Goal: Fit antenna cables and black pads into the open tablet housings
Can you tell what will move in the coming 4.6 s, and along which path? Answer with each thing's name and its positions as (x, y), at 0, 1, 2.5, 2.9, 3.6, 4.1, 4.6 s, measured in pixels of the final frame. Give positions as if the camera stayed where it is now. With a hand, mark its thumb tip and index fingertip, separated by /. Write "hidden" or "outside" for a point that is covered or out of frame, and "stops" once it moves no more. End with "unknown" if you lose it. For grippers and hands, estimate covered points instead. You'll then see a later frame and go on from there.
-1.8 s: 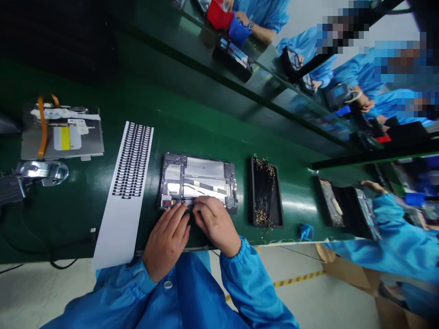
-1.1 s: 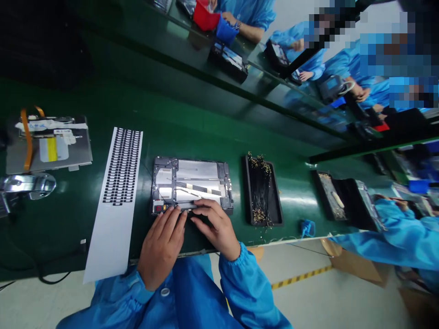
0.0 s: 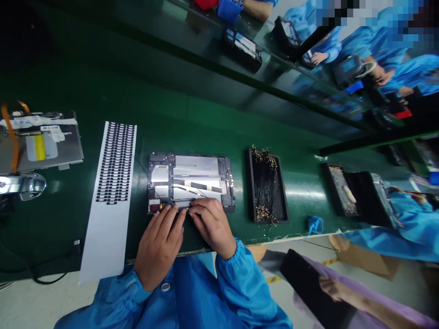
left hand: (180, 228)/(185, 212) (179, 230)/(182, 220) (135, 279)/(138, 270) (142, 276)/(146, 266) (174, 240)/(178, 232) (176, 232)/(181, 224) (181, 219)/(184, 213)
right hand: (193, 215)/(188, 211) (195, 225)/(186, 212) (187, 216)/(186, 216) (189, 219)/(186, 213) (188, 215)/(186, 213) (188, 215)/(185, 214) (194, 214)/(190, 211)

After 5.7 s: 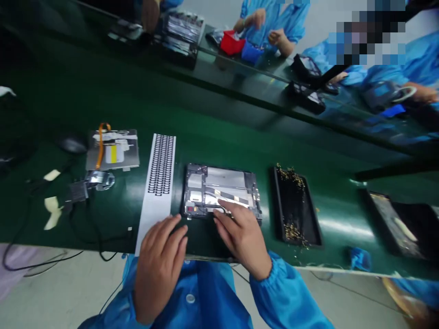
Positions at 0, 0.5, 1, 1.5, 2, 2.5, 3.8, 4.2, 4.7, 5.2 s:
left hand: (181, 239)/(187, 226) (158, 220)/(155, 213) (187, 234)/(187, 217) (241, 216)/(240, 213) (242, 217)/(242, 215) (244, 216)/(245, 216) (246, 214)/(246, 215) (245, 216)/(244, 212) (242, 221)/(247, 214) (236, 221)/(241, 213)
right hand: (213, 221)/(206, 210) (155, 194)/(158, 195) (259, 221)/(256, 220) (253, 217)/(247, 216) (252, 216)/(246, 217) (255, 217)/(250, 215) (256, 217)/(251, 214) (256, 220)/(255, 212) (251, 225)/(252, 212) (255, 221)/(256, 214)

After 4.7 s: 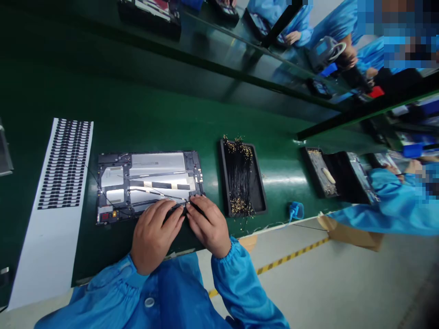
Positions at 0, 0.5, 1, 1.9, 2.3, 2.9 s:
left hand: (178, 217)/(183, 208) (172, 218)/(174, 209) (171, 219)/(173, 211) (170, 219)/(172, 210) (178, 208)/(174, 208) (178, 210)/(177, 209)
right hand: (190, 217)/(185, 206) (193, 213)/(190, 206) (187, 210)/(188, 208) (185, 216)/(182, 204) (193, 208)/(194, 198) (193, 207)/(192, 198)

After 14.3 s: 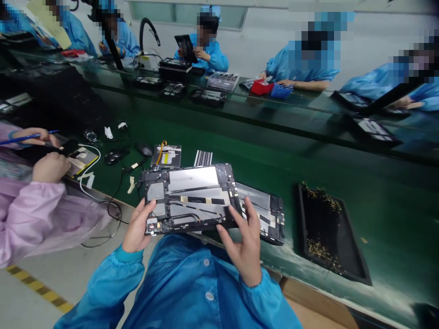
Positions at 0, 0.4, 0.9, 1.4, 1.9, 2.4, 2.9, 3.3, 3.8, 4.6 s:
open tablet housing: (191, 198) (193, 199) (193, 202) (186, 201) (179, 202) (175, 204) (182, 203) (186, 203) (194, 199) (196, 208)
left hand: (158, 200)/(158, 192) (157, 202)/(158, 194) (160, 203)/(161, 197) (155, 202)/(154, 194) (150, 208)/(145, 199) (146, 212)/(142, 205) (152, 207)/(148, 199) (158, 204)/(153, 194) (162, 202)/(162, 192) (167, 206)/(165, 197)
right hand: (221, 227)/(227, 209) (192, 241)/(184, 237) (191, 239)/(182, 235) (217, 236)/(237, 220) (218, 224)/(240, 200) (223, 226)/(241, 204) (221, 228)/(243, 203) (224, 230)/(248, 204) (223, 228)/(239, 207) (196, 244)/(183, 237)

